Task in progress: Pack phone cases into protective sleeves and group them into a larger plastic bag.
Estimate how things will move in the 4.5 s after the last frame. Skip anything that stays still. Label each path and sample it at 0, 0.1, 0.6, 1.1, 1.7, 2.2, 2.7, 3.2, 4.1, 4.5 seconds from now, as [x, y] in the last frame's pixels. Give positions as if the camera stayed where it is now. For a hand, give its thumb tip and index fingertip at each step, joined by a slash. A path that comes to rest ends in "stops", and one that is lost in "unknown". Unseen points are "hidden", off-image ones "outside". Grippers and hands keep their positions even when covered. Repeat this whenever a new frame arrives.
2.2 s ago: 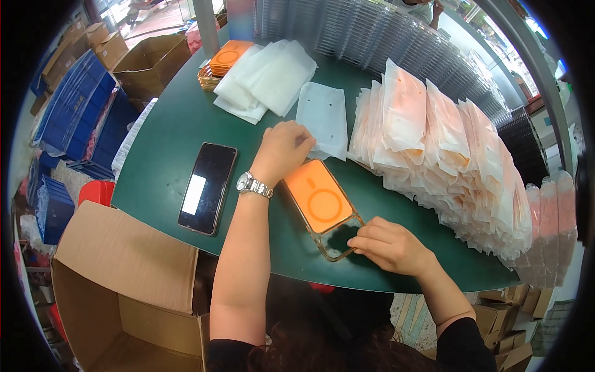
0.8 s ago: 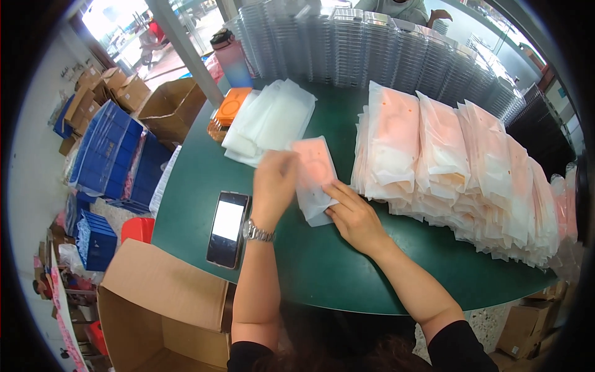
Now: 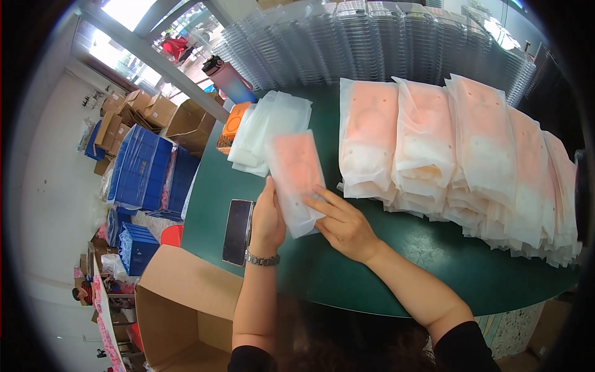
orange phone case: [297, 177] [295, 180] [312, 104] [371, 119] stops
orange phone case: [234, 123] [234, 123] [234, 123] [234, 123] [234, 123] [231, 126] [241, 138] [337, 223] [336, 225] [344, 214]
translucent protective sleeve: [297, 182] [295, 186] [311, 111] [370, 125] stops
translucent protective sleeve: hidden hidden hidden hidden [310, 151] [309, 130] [313, 151] [317, 152] [311, 152] [310, 156]
left hand: [277, 181]/[286, 169] [277, 180]/[284, 165] [294, 101]/[292, 79] [322, 117]/[305, 99] [311, 176]/[305, 152] [332, 173]/[327, 150] [318, 170]/[318, 172] [315, 177]/[315, 174] stops
right hand: [321, 222]/[322, 220] [318, 225]/[320, 223] [312, 228]/[309, 205] [321, 224]/[319, 211] [329, 217]/[327, 209] [232, 146]/[236, 140] [267, 162]/[261, 160] [370, 263]/[366, 257] [369, 268]/[360, 263] [374, 254]/[370, 248]

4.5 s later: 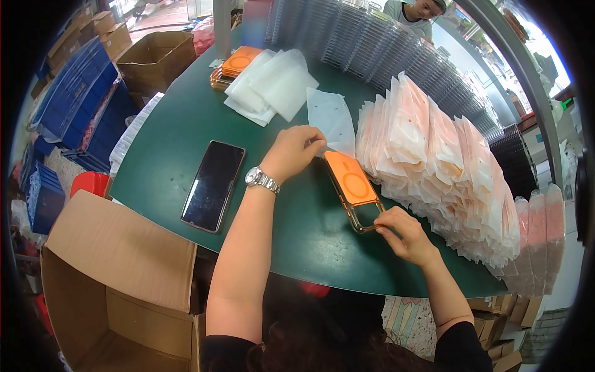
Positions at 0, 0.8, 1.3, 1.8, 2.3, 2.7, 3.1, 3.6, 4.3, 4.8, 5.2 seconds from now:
orange phone case: [354, 188] [325, 137] [321, 140] [312, 132] [375, 82] [415, 118] [412, 114] stops
orange phone case: [237, 62] [237, 62] [237, 62] [237, 62] [237, 62] [237, 62] [237, 62] [237, 62] [297, 47] [336, 172] [335, 166]
translucent protective sleeve: [331, 122] [323, 140] [319, 147] [310, 139] [378, 88] [416, 122] [411, 118] stops
translucent protective sleeve: hidden hidden hidden hidden hidden hidden [296, 80] [323, 97] [322, 112] [327, 106] [322, 107]
white foam sheet: [285, 86] [285, 86] [290, 87] [276, 134] hidden hidden hidden hidden hidden hidden hidden
left hand: [322, 144]/[318, 144] [329, 171]/[324, 171] [283, 99]/[273, 83] [281, 127]/[285, 123] [349, 68]/[348, 63] [412, 107]/[390, 83] [283, 121]/[277, 101] [309, 134]/[308, 123] [312, 132]/[309, 133] [309, 128]/[309, 126] [316, 132]/[315, 131]
right hand: [377, 231]/[378, 223] [333, 178]/[335, 168] [327, 182]/[330, 172] [321, 187]/[324, 177] [318, 188]/[326, 151] [316, 188]/[320, 158] [321, 186]/[322, 169] [284, 118]/[281, 104] [321, 79]/[308, 75] [357, 219]/[358, 212] [350, 210]/[350, 202]

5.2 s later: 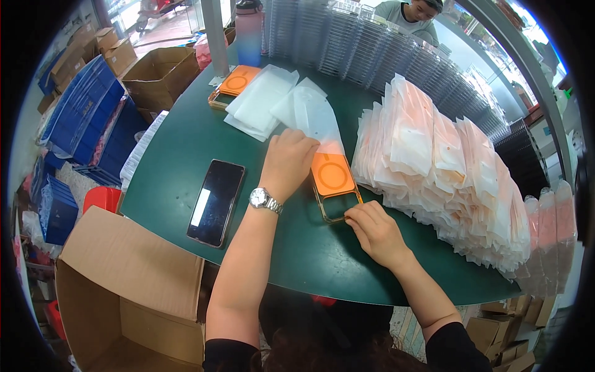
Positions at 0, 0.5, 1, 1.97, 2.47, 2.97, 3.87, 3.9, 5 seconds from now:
orange phone case: [334, 179] [325, 152] [321, 146] [303, 143] [369, 88] [447, 145] stops
orange phone case: [236, 83] [236, 83] [236, 83] [236, 83] [236, 83] [236, 83] [236, 83] [236, 83] [359, 162]
translucent protective sleeve: [318, 121] [317, 113] [325, 148] [306, 148] [376, 95] [449, 149] stops
white foam sheet: [294, 104] [294, 104] [294, 104] [271, 147] hidden hidden hidden hidden hidden
white foam sheet: hidden hidden hidden hidden hidden hidden [320, 118] [323, 117] [338, 124]
left hand: [314, 146]/[314, 145] [301, 149]/[319, 133] [318, 187]/[328, 179] [275, 122]/[274, 124] [368, 74]/[356, 57] [439, 128]/[444, 98] [322, 148]/[307, 124] [323, 147]/[310, 126] [310, 148]/[306, 141]
right hand: [350, 222]/[350, 214] [331, 199]/[334, 189] [324, 191]/[329, 184] [320, 197]/[323, 192] [318, 199]/[333, 163] [315, 201]/[317, 178] [319, 178]/[318, 169] [311, 168]/[309, 158] [370, 213]/[367, 206]

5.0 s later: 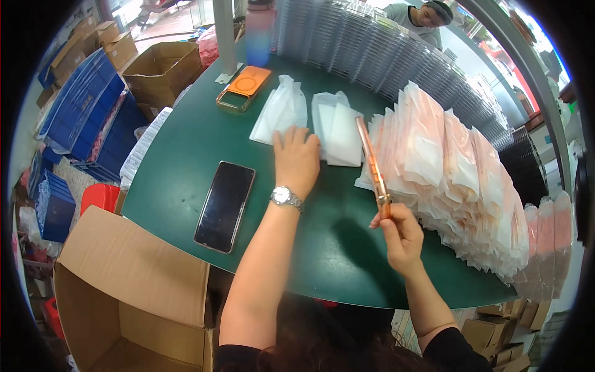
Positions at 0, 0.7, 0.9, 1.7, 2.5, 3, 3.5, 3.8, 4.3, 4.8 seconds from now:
orange phone case: [373, 167] [366, 168] [366, 176] [363, 236] [322, 232] [321, 240] [338, 223] [331, 227] [429, 110] [427, 125]
translucent protective sleeve: hidden [319, 150] [306, 180] [303, 180] [319, 234] [321, 247] [336, 229] [330, 234] [430, 116] [426, 130]
white foam sheet: [346, 135] [346, 135] [346, 135] [346, 135] [346, 135] [338, 122] [295, 206] [329, 214] hidden hidden
white foam sheet: hidden [338, 132] [347, 163] stops
left hand: [321, 150]/[318, 143] [312, 147]/[310, 147] [305, 202]/[301, 202] [320, 204]/[315, 205] [354, 283]/[349, 281] [342, 141]/[329, 126] [287, 227]/[281, 193] [335, 242]/[339, 222] [433, 104]/[432, 94] [239, 102]/[234, 93]
right hand: [383, 219]/[380, 212] [378, 207]/[374, 203] [381, 220]/[377, 216] [385, 282]/[384, 275] [361, 267]/[359, 263] [354, 270]/[349, 259] [369, 272]/[371, 267] [361, 277]/[360, 273] [354, 272]/[361, 244] [357, 264]/[357, 248]

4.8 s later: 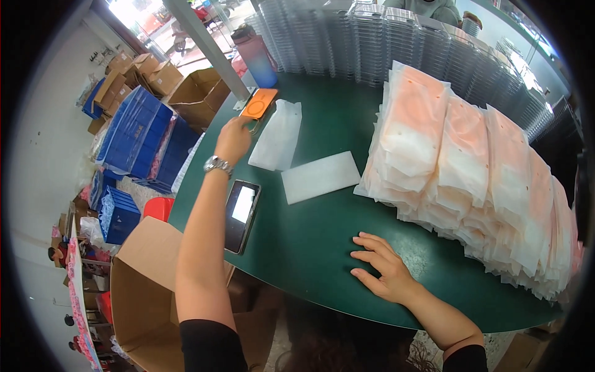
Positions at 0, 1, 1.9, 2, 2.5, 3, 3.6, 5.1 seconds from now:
orange phone case: [256, 108] [231, 121] [288, 190] [295, 200] [303, 175] [315, 195] [349, 226] [377, 243]
translucent protective sleeve: [278, 135] [326, 150] [288, 136] [293, 139] [285, 144] [316, 199] [348, 230] [376, 247]
left hand: [253, 126]/[251, 118] [332, 186]/[331, 169] [289, 151]/[288, 140] [290, 153]/[288, 141] [294, 158]/[275, 131] [321, 239]/[300, 189] [309, 187]/[313, 164] [307, 191]/[294, 162]
right hand: [354, 273]/[355, 257] [260, 160]/[255, 151] [343, 231]/[334, 227] [348, 241]/[339, 233] [337, 210]/[333, 201] [345, 220]/[342, 211] [369, 268]/[365, 258] [384, 265]/[385, 245]

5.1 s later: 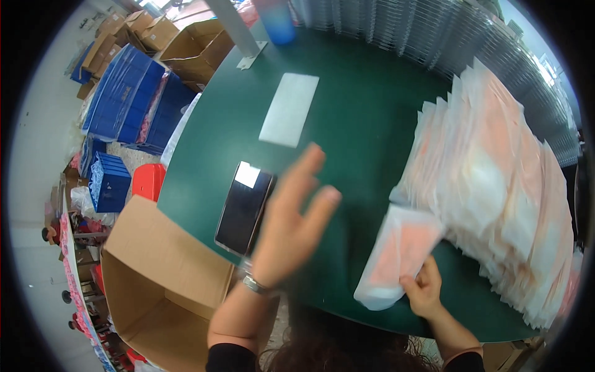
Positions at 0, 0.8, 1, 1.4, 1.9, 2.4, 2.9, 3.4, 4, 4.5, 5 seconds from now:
orange phone case: [401, 256] [358, 277] [370, 275] [513, 103] [495, 135] [494, 133] [494, 133] [494, 133] [494, 133] [494, 133] hidden
translucent protective sleeve: [399, 259] [357, 281] [367, 281] [507, 115] [488, 142] [487, 141] [487, 141] [487, 141] [487, 141] [487, 141] hidden
white foam sheet: [289, 110] [214, 157] [207, 159] [207, 159] [207, 159] [207, 159] [207, 159] [207, 159] [207, 159] hidden hidden
black smartphone: [244, 208] [244, 208] [244, 208] [244, 208] [244, 208] [244, 204] [343, 249] [427, 289] [437, 292] [437, 292] hidden
left hand: [332, 196]/[314, 151] [216, 174]/[199, 145] [280, 189]/[284, 167] [487, 114]/[466, 103] [459, 147]/[433, 108] [259, 229]/[229, 182] [332, 271]/[327, 210] [391, 298]/[427, 257] [354, 245]/[351, 221] [362, 263]/[361, 235] [448, 276]/[448, 258]
right hand: [403, 278]/[407, 254] [374, 295]/[375, 285] [387, 304]/[385, 280] [517, 220]/[513, 186] [488, 294]/[488, 263] outside/[387, 369] outside outside/[441, 371] outside/[428, 366] outside/[431, 369] unknown

